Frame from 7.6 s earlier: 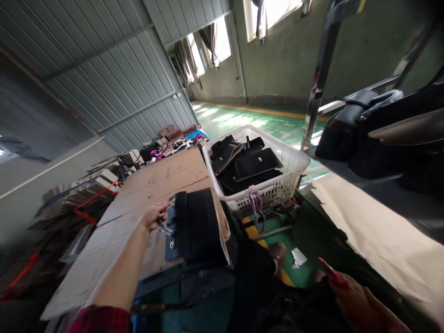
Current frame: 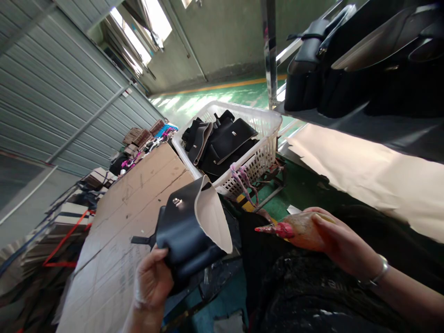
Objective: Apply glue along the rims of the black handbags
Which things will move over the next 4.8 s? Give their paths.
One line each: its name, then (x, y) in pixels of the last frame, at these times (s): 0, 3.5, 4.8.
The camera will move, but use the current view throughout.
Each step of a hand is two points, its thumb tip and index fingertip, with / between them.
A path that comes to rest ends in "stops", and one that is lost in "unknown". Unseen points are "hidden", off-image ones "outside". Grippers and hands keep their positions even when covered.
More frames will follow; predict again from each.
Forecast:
glue squeeze bottle with red nozzle: (302, 230) (301, 240) (298, 240)
right hand: (311, 216)/(303, 216) (302, 226)/(303, 223) (299, 223)/(297, 223)

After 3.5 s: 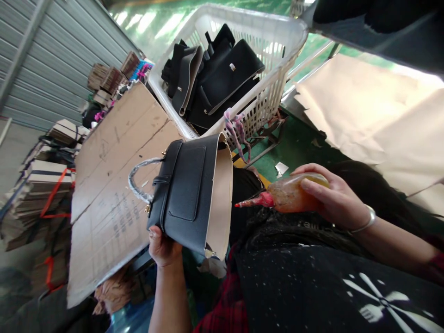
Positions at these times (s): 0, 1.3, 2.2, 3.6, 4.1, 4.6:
glue squeeze bottle with red nozzle: (291, 194) (288, 194) (279, 189) (267, 183) (288, 162) (288, 167)
black handbag with wrapped handle: hidden (176, 193) (179, 183) (180, 186) (147, 198) (165, 185)
right hand: (299, 181)/(296, 177) (295, 178)/(290, 178) (285, 175)/(284, 174) (270, 172)/(271, 170) (302, 146)/(295, 150) (299, 152)/(292, 154)

